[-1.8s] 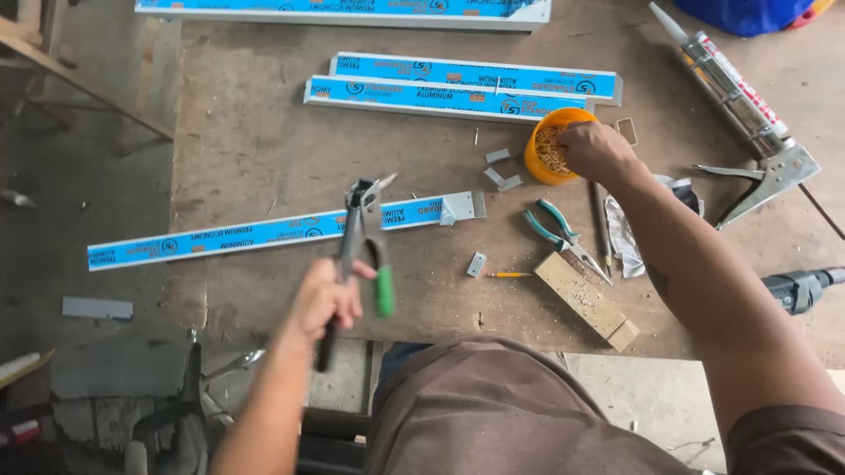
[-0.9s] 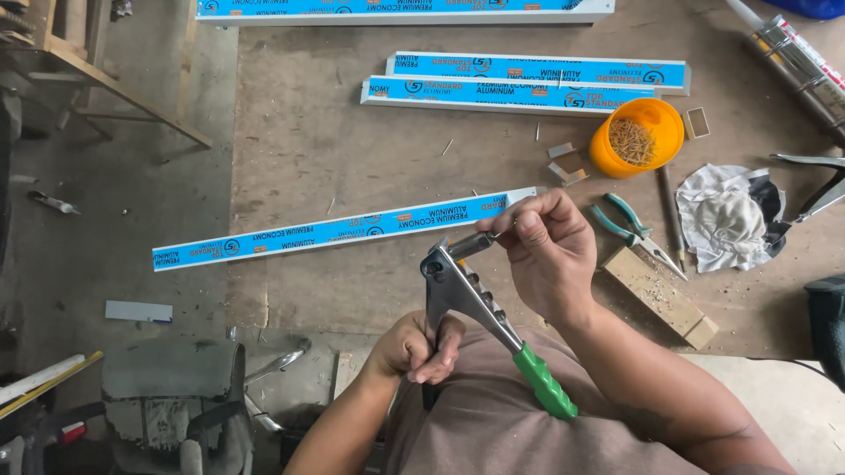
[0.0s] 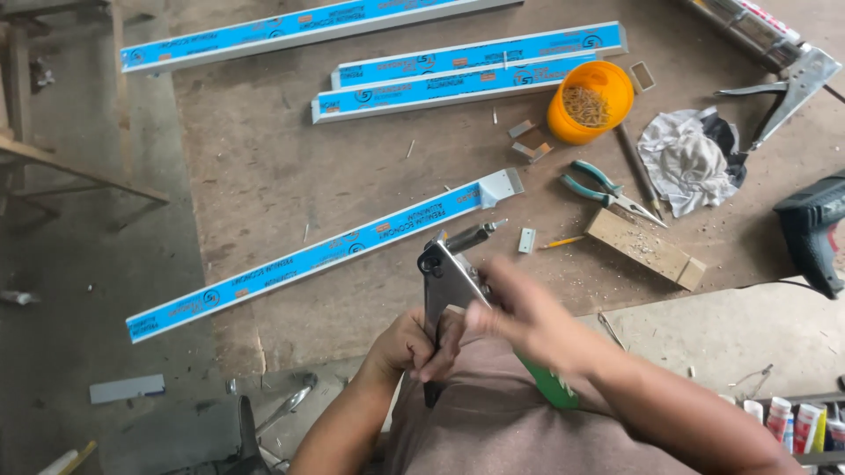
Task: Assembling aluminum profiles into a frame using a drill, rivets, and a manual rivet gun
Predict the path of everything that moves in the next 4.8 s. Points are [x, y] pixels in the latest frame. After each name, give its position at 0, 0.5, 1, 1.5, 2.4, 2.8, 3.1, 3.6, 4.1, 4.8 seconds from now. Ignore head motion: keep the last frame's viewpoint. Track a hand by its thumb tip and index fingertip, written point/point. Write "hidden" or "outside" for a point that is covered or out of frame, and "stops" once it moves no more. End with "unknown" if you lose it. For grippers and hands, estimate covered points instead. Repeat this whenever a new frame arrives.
hand rivet gun with green handle: [456, 288] [623, 240] [605, 294] [576, 315] [568, 318] [568, 297] [549, 322] [534, 225] [532, 223] [527, 238]
long aluminum profile with peeled blue film: [330, 253] [330, 253] [330, 253] [391, 247] [401, 253] [408, 256] [420, 261] [417, 261] [418, 260] [423, 255]
small drilled aluminum angle bracket: [527, 240] [527, 240] [531, 243] [524, 221] [512, 181] [510, 184] hidden hidden hidden hidden
blind rivet: [500, 223] [636, 172] [592, 242] [574, 269] [566, 275] [558, 257] [532, 283] [512, 193] [511, 191] [503, 209]
left hand: [429, 379]/[449, 356] [553, 253]/[592, 244] [528, 227]/[537, 231] [505, 162]/[514, 165] [505, 178]/[517, 184] [516, 172]/[499, 179] [519, 166]/[499, 177] [519, 163]/[499, 177] [518, 162]/[498, 176] [510, 138]/[491, 165]
right hand: [466, 316]/[470, 282] [594, 249]/[617, 223] [594, 311]/[591, 281] [552, 329]/[559, 306] [545, 330]/[552, 306] [555, 307]/[551, 289] [536, 328]/[528, 317] [519, 240]/[517, 230] [518, 237]/[523, 215] [511, 256]/[508, 246]

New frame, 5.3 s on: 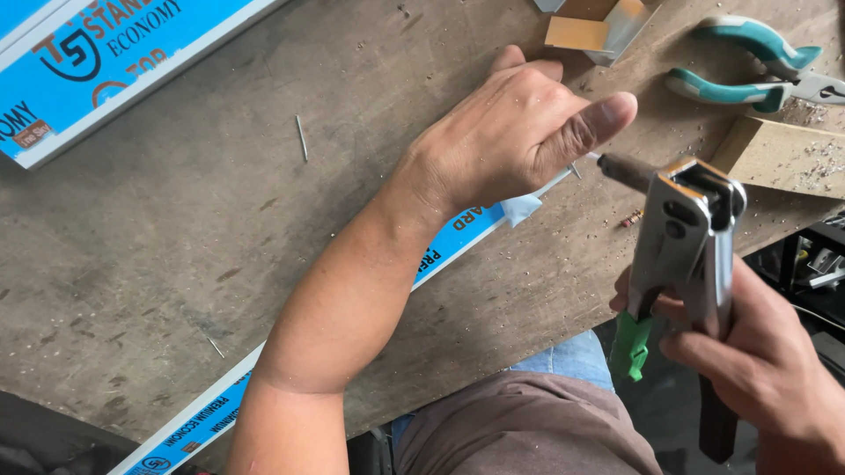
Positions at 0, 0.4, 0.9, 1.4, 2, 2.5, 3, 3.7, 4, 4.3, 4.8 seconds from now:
hand rivet gun with green handle: [680, 264] [681, 245] [663, 277] [658, 266] [663, 255] [650, 249] [645, 252] [630, 255] [634, 255] [637, 252] [601, 266]
long aluminum profile with peeled blue film: [425, 267] [425, 267] [417, 264] [412, 261] [421, 246] [430, 244] [426, 242] [426, 229] [228, 310] [227, 315] [433, 221]
left hand: [622, 120]/[539, 157] [625, 123]/[595, 128] [622, 124]/[531, 163] [606, 126]/[524, 169] [599, 112]/[522, 169] [609, 115]/[530, 177] [601, 111]/[523, 172] [608, 98]/[534, 165] [598, 91]/[526, 170] [609, 99]/[535, 169] [632, 88]/[544, 162]
right hand: [662, 336]/[642, 287] [670, 322]/[643, 270] [676, 357]/[624, 296] [653, 337]/[628, 282] [677, 335]/[635, 281] [682, 338]/[639, 287] [658, 333]/[618, 275] [584, 270]/[635, 280] [586, 265]/[631, 279] [591, 264]/[642, 279] [584, 294]/[614, 285]

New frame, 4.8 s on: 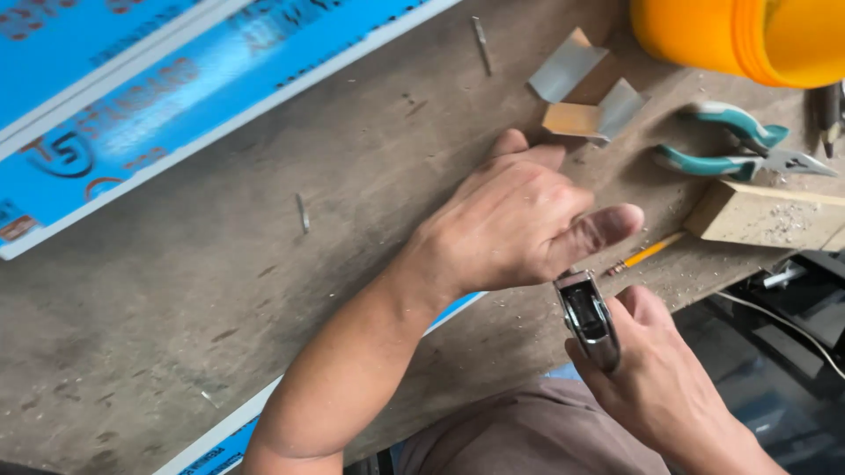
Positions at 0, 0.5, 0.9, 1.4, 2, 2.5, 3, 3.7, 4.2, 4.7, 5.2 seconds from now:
hand rivet gun with green handle: [589, 323] [607, 329] [618, 324] [615, 324] [603, 315] [595, 308] [617, 329] [606, 328] [619, 310] [621, 304] [785, 358]
long aluminum profile with peeled blue film: [442, 317] [441, 317] [464, 306] [274, 406] [423, 314] [429, 310] [430, 304] [432, 304] [465, 294] [474, 288] [437, 291]
left hand: [631, 230]/[543, 250] [634, 233]/[542, 253] [619, 233]/[534, 251] [616, 230]/[547, 251] [643, 231]/[557, 253] [645, 235]/[552, 255] [640, 231]/[550, 248] [646, 231]/[546, 254] [642, 240]/[554, 262] [635, 245]/[544, 263] [646, 257]/[557, 251]
right hand: [573, 350]/[601, 342] [642, 408]/[601, 297] [618, 380]/[619, 354] [577, 344]/[609, 346] [570, 334]/[607, 337] [568, 319]/[602, 329] [644, 394]/[642, 383] [592, 387]/[580, 344] [573, 324]/[620, 355] [576, 319]/[635, 351] [702, 371]/[688, 388]

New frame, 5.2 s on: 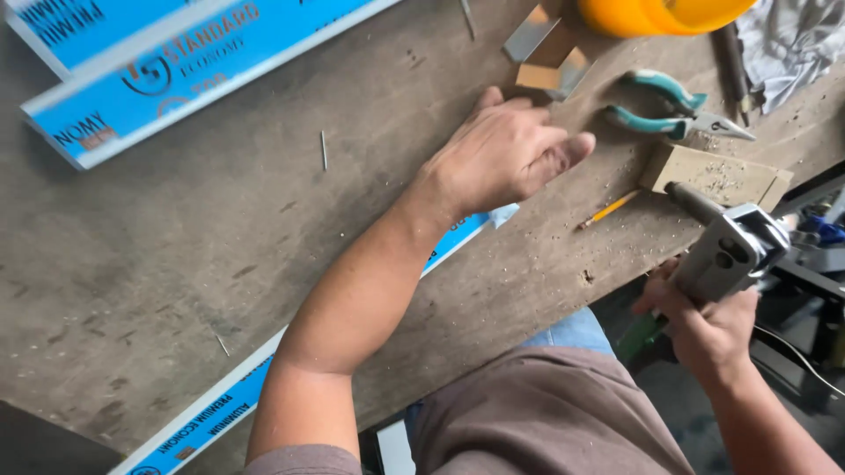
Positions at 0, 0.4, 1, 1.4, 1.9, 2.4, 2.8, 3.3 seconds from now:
hand rivet gun with green handle: [716, 264] [787, 327] outside outside [304, 406] [534, 468] outside outside
long aluminum profile with peeled blue film: [430, 261] [316, 314] stops
left hand: [588, 148]/[528, 176] [719, 412]/[710, 282] outside/[477, 459] outside outside/[394, 447] outside outside outside
right hand: [654, 286]/[645, 305] [731, 367]/[677, 338] outside outside outside outside outside outside

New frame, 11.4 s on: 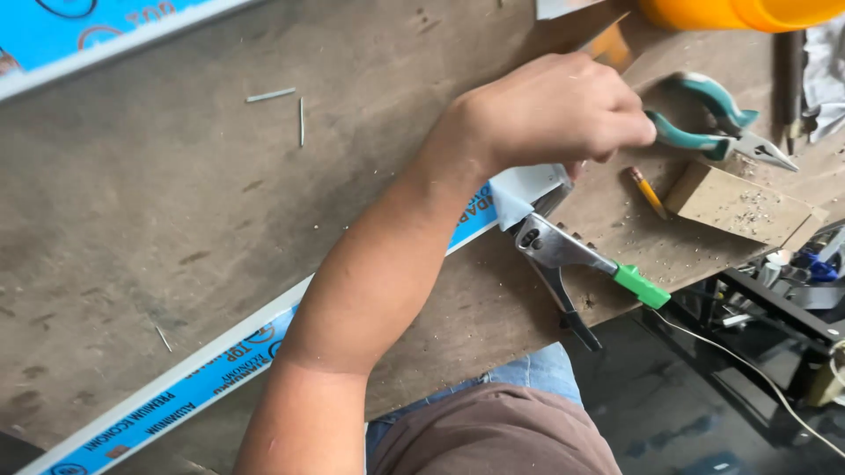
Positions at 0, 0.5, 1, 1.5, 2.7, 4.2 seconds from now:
hand rivet gun with green handle: [561, 253] [561, 253] [561, 253] [582, 285] [583, 259] [557, 237]
long aluminum profile with peeled blue film: [280, 332] [280, 332] [280, 332] [280, 332] [248, 345] [230, 348]
blind rivet: hidden [611, 179] [611, 179] [625, 200] hidden hidden
left hand: [629, 137]/[590, 157] [618, 19]/[611, 81] [634, 47]/[596, 110] [623, 76]/[600, 124] [653, 124]/[713, 80] [662, 101]/[650, 126]

